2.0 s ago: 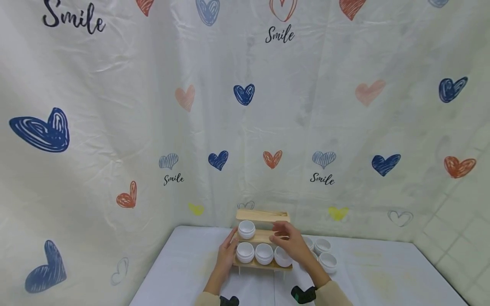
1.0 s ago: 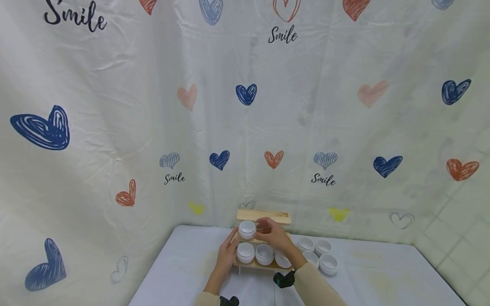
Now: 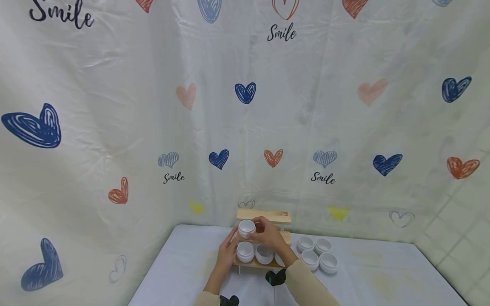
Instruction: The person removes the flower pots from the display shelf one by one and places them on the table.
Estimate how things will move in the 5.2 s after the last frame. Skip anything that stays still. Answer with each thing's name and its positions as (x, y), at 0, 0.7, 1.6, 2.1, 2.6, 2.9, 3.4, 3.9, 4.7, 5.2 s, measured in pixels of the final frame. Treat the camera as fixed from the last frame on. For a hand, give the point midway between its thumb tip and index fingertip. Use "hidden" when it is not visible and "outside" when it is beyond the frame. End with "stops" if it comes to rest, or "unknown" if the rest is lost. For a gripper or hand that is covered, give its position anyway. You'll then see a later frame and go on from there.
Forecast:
small white flower pot: (247, 229) (247, 229) (250, 229) (252, 228) (255, 226) (259, 227) (266, 228) (277, 232) (292, 240) (297, 245)
right hand: (255, 230) (256, 230) (257, 230) (259, 228) (262, 227) (266, 227) (273, 227) (283, 231) (298, 240) (303, 246)

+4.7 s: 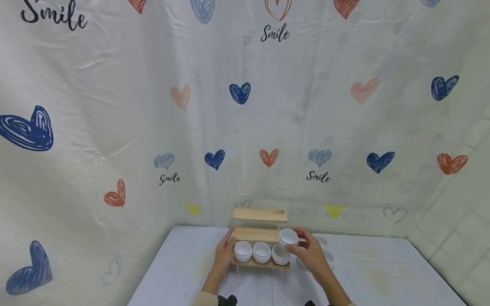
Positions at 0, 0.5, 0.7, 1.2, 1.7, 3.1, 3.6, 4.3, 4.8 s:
small white flower pot: (289, 238) (294, 243) (297, 245) (303, 251) (308, 261) (311, 275) stops
right hand: (295, 238) (300, 243) (303, 245) (309, 250) (314, 261) (318, 275) (318, 275) (320, 272) (307, 254)

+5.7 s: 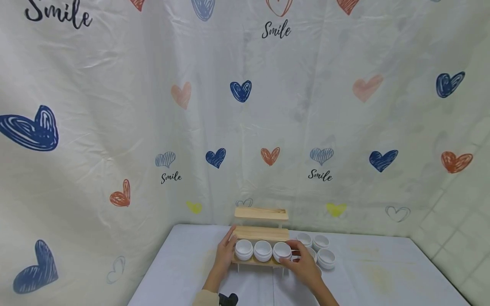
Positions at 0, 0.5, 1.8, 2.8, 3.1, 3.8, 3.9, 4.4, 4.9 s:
small white flower pot: (283, 252) (282, 252) (288, 255) (309, 256) (314, 258) (326, 264) (328, 265) (333, 269) (333, 274)
right hand: (289, 252) (289, 252) (295, 256) (316, 256) (322, 257) (333, 263) (334, 264) (341, 266) (341, 273)

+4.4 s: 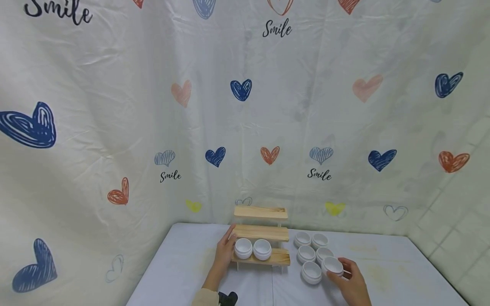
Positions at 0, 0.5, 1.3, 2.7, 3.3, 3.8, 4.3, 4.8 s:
right hand: (340, 265) (340, 272) (339, 274) (314, 256) (281, 255) (271, 251) stops

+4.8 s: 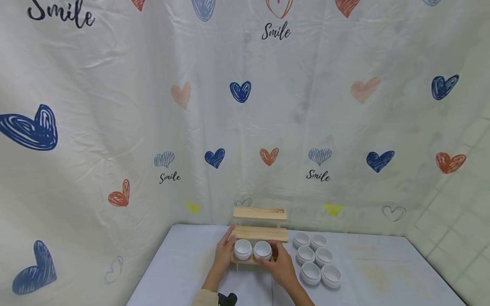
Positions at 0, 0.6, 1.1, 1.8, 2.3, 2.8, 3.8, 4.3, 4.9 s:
small white flower pot: (263, 251) (266, 252) (273, 254) (287, 261) (294, 267) (301, 273) (312, 285) (315, 291) (316, 294)
right hand: (268, 252) (272, 253) (278, 255) (293, 261) (301, 267) (307, 273) (317, 286) (321, 292) (322, 294)

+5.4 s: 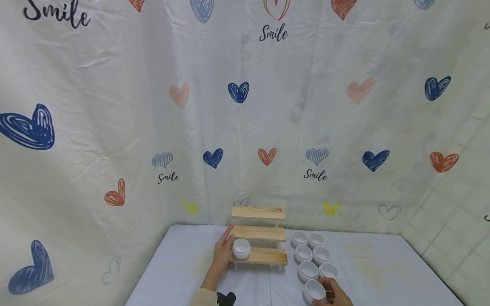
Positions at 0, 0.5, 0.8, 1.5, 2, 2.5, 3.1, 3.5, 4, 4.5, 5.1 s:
small white flower pot: (241, 248) (241, 248) (241, 248) (241, 248) (241, 248) (241, 248) (242, 249) (247, 253) (257, 258) (273, 262) (298, 268)
right hand: (320, 293) (321, 290) (319, 278) (279, 255) (258, 253) (250, 249) (248, 249) (253, 253) (262, 259) (279, 261) (304, 267)

